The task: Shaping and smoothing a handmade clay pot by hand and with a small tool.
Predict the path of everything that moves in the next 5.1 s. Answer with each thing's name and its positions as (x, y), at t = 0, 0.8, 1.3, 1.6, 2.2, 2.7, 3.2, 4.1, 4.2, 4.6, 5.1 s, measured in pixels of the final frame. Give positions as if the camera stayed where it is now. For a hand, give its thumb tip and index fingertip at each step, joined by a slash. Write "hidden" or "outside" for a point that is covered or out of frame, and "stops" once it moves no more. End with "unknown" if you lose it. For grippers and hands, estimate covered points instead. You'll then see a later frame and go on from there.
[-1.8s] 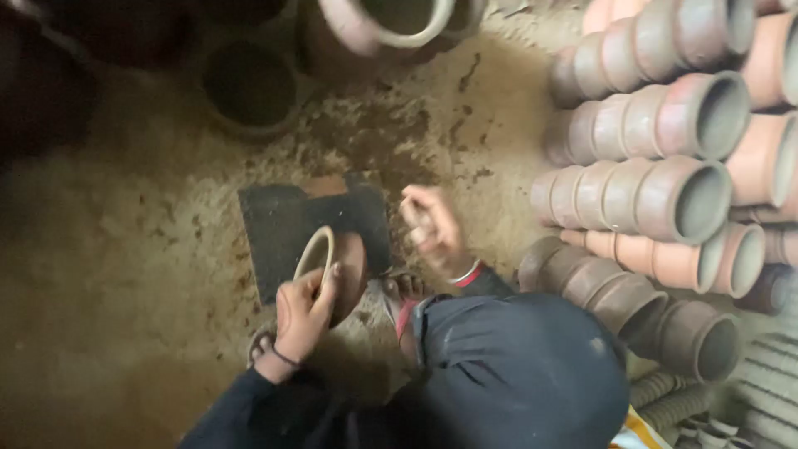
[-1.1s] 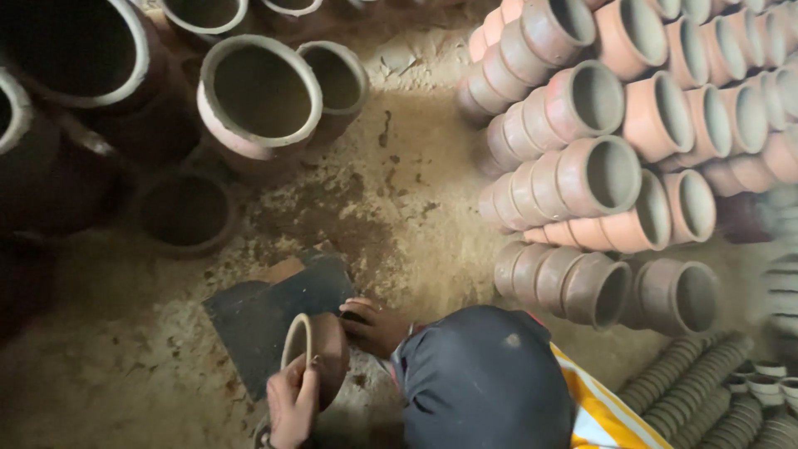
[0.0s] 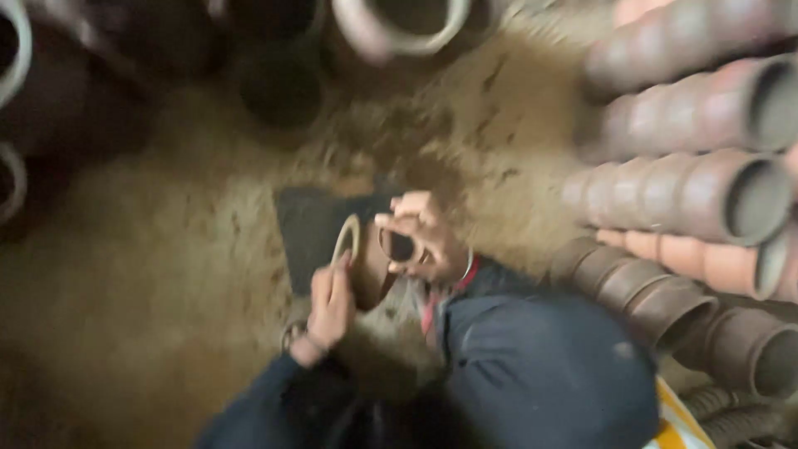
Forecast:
small brown clay pot: (365, 261) (335, 246) (349, 250) (345, 250) (333, 248) (374, 251) (347, 251) (351, 253) (350, 253) (351, 259) (339, 256)
ring-shaped scraping tool: (400, 244) (362, 253) (390, 248) (380, 246) (376, 247) (393, 210) (364, 253) (379, 253) (372, 253) (376, 261) (376, 250)
left hand: (344, 282)/(346, 258) (334, 251)/(346, 266) (311, 251)/(327, 271) (302, 243)/(332, 259) (283, 239)/(322, 243) (371, 269)/(369, 285) (337, 258)/(347, 281) (310, 258)/(331, 281) (308, 256)/(330, 281) (297, 255)/(319, 269) (282, 252)/(302, 270)
right hand: (391, 271)/(383, 220) (361, 295)/(342, 238) (389, 271)/(373, 226) (381, 290)/(359, 240) (377, 291)/(356, 232) (399, 213)/(372, 188) (361, 271)/(344, 224) (383, 288)/(360, 229) (370, 288)/(350, 236) (375, 286)/(356, 235) (377, 277)/(357, 231)

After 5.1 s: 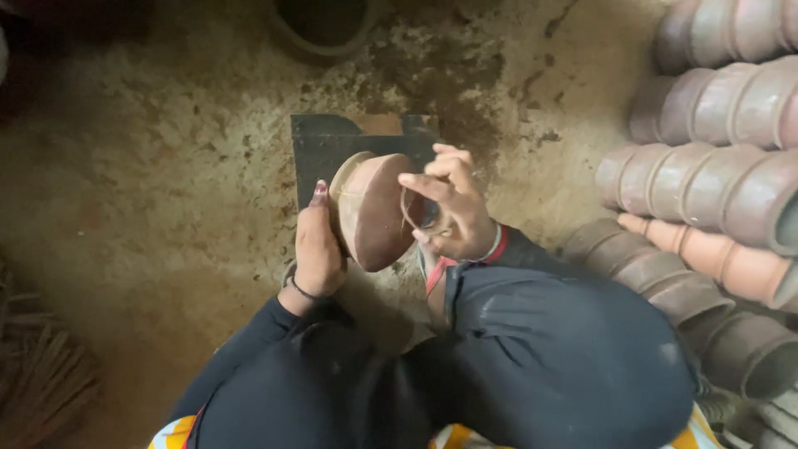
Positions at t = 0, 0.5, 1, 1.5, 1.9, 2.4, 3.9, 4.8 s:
small brown clay pot: (375, 210) (379, 220) (396, 220) (394, 220) (407, 219) (387, 206) (399, 212) (395, 217)
ring-shaped scraping tool: (424, 210) (436, 212) (447, 202) (460, 191) (470, 181) (457, 179) (461, 177) (461, 202)
left hand: (316, 195)/(335, 217) (335, 189)/(359, 182) (351, 188)/(370, 217) (342, 186)/(373, 191) (336, 176)/(394, 176) (309, 214)/(367, 185) (334, 233)/(372, 202) (376, 275)/(389, 217)
right hand: (419, 238)/(407, 185) (435, 251)/(415, 196) (522, 179)/(527, 125) (599, 135)/(628, 59) (500, 190)/(471, 134) (463, 206)/(435, 151) (488, 202)/(450, 147) (460, 232)/(440, 175)

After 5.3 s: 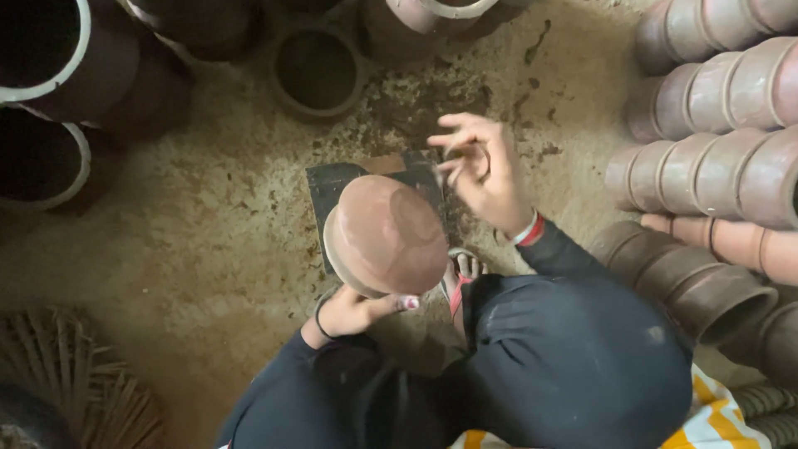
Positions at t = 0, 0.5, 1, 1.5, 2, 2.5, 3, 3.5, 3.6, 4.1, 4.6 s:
small brown clay pot: (387, 237) (331, 214) (342, 222) (334, 216) (335, 224) (344, 239) (322, 226) (347, 235) (350, 236) (289, 231) (337, 218)
ring-shaped scraping tool: (466, 162) (420, 222) (418, 203) (392, 247) (403, 210) (403, 221) (432, 221) (417, 225) (425, 227) (427, 235) (401, 314)
left hand: (406, 305)/(413, 274) (373, 258)/(371, 234) (351, 280)/(362, 232) (350, 276)/(362, 226) (329, 305)/(342, 265) (311, 293)/(324, 250) (302, 298)/(312, 248) (324, 299)/(343, 260) (329, 302)/(346, 253) (280, 313)/(279, 253) (339, 297)/(358, 236)
right hand: (455, 179)/(452, 143) (439, 243)/(391, 185) (415, 231)/(399, 172) (394, 283)/(368, 213) (399, 248)/(392, 172) (406, 267)/(389, 181) (449, 258)/(410, 182) (411, 261)/(398, 193) (417, 264)/(406, 196) (428, 268)/(403, 202) (420, 353)/(378, 273)

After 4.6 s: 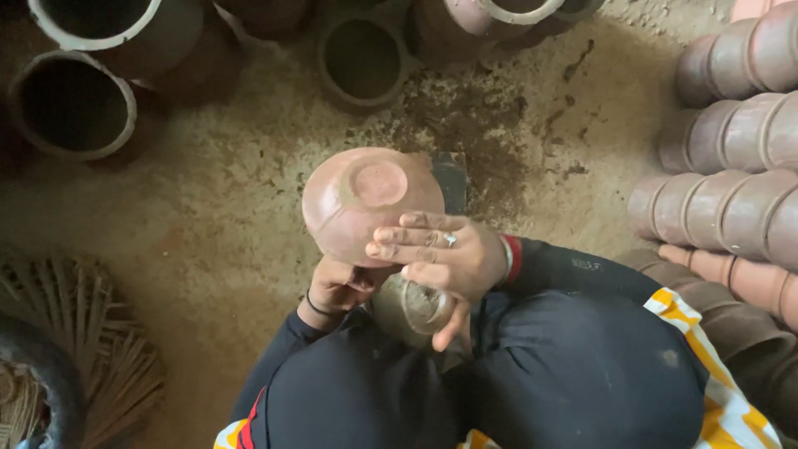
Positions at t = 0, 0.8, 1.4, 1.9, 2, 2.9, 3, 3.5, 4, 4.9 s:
small brown clay pot: (372, 206) (378, 214) (379, 216) (378, 218) (379, 219) (390, 212) (390, 220) (397, 220) (380, 224) (400, 221)
ring-shaped scraping tool: (428, 306) (431, 244) (445, 238) (429, 193) (432, 224) (442, 173) (430, 183) (403, 296) (436, 203) (430, 280)
left hand: (360, 285)/(385, 228) (371, 284)/(398, 235) (367, 292)/(398, 236) (366, 287)/(400, 225) (368, 291)/(400, 224) (338, 213)/(363, 206) (338, 212)/(367, 198) (338, 207)/(373, 197) (318, 206)/(360, 194) (329, 208)/(370, 191)
right hand: (440, 347)/(411, 263) (417, 286)/(428, 204) (427, 274)/(439, 202) (426, 247)/(409, 170) (424, 273)/(402, 190) (452, 187)/(436, 140) (421, 215)/(428, 142) (399, 313)/(407, 266) (420, 234)/(421, 162) (420, 300)/(417, 260)

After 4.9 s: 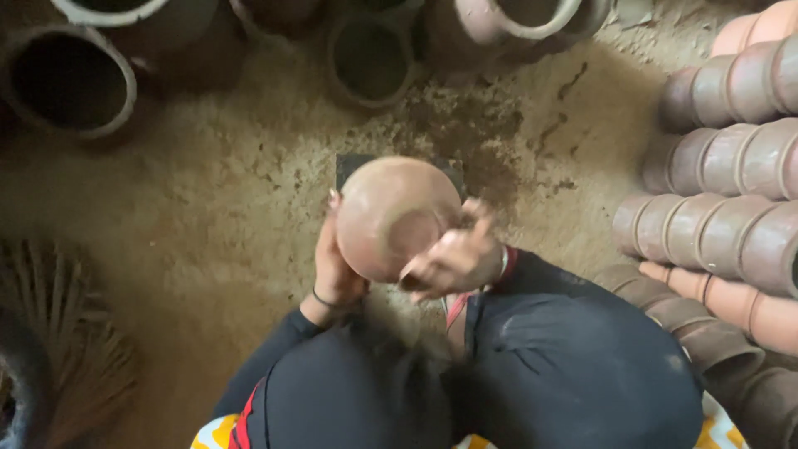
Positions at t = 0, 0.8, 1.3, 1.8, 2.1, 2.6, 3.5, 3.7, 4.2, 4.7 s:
small brown clay pot: (398, 220) (426, 224) (415, 226) (394, 226) (388, 228) (393, 220) (409, 231) (402, 230) (398, 232) (416, 236)
ring-shaped scraping tool: (426, 279) (458, 171) (451, 186) (438, 231) (426, 240) (426, 241) (441, 204) (453, 238) (433, 248) (433, 197)
left hand: (329, 202)/(370, 188) (421, 251)/(418, 260) (419, 243)/(412, 259) (402, 245)/(396, 254) (395, 243)/(389, 258) (390, 232)/(390, 255) (419, 244)/(419, 258) (390, 241)/(399, 262) (394, 251)/(412, 253) (436, 268)/(441, 271)
right hand: (415, 299)/(416, 259) (465, 181)/(436, 160) (455, 204)/(441, 161) (435, 260)/(449, 203) (423, 269)/(423, 211) (407, 269)/(413, 217) (446, 223)/(432, 189) (454, 256)/(436, 211) (430, 273)/(421, 226) (443, 201)/(420, 189)

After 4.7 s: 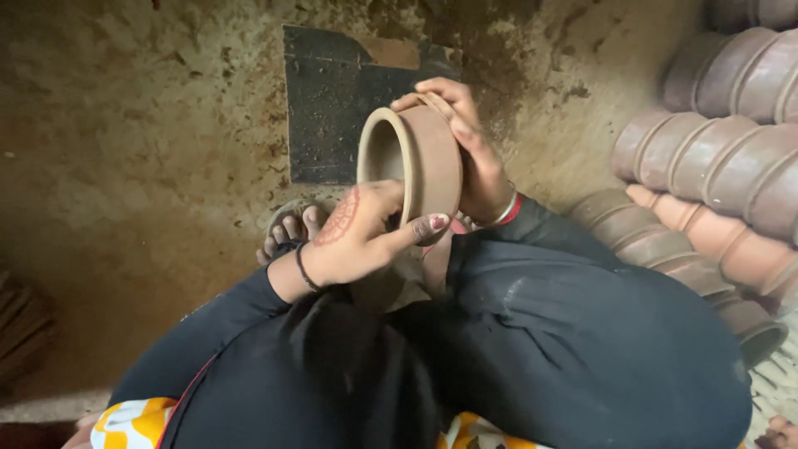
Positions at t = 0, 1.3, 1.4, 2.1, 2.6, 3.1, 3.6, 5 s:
small brown clay pot: (411, 168) (390, 172) (395, 172) (383, 170) (381, 174) (421, 183) (396, 187) (537, 121)
ring-shaped scraping tool: (443, 110) (455, 179) (450, 170) (424, 219) (431, 209) (437, 181) (443, 151) (361, 151)
left hand: (438, 223)/(441, 221) (397, 206)/(383, 220) (380, 203)/(379, 214) (361, 166)/(410, 152) (355, 179)/(415, 155) (442, 234)/(457, 235) (399, 192)/(383, 223) (385, 158)/(404, 145)
right hand: (460, 121)/(422, 92) (439, 204)/(431, 149) (437, 198)/(429, 143) (401, 245)/(412, 203) (410, 222)/(416, 183) (445, 146)/(417, 116) (464, 186)/(456, 97) (546, 164)/(550, 155)

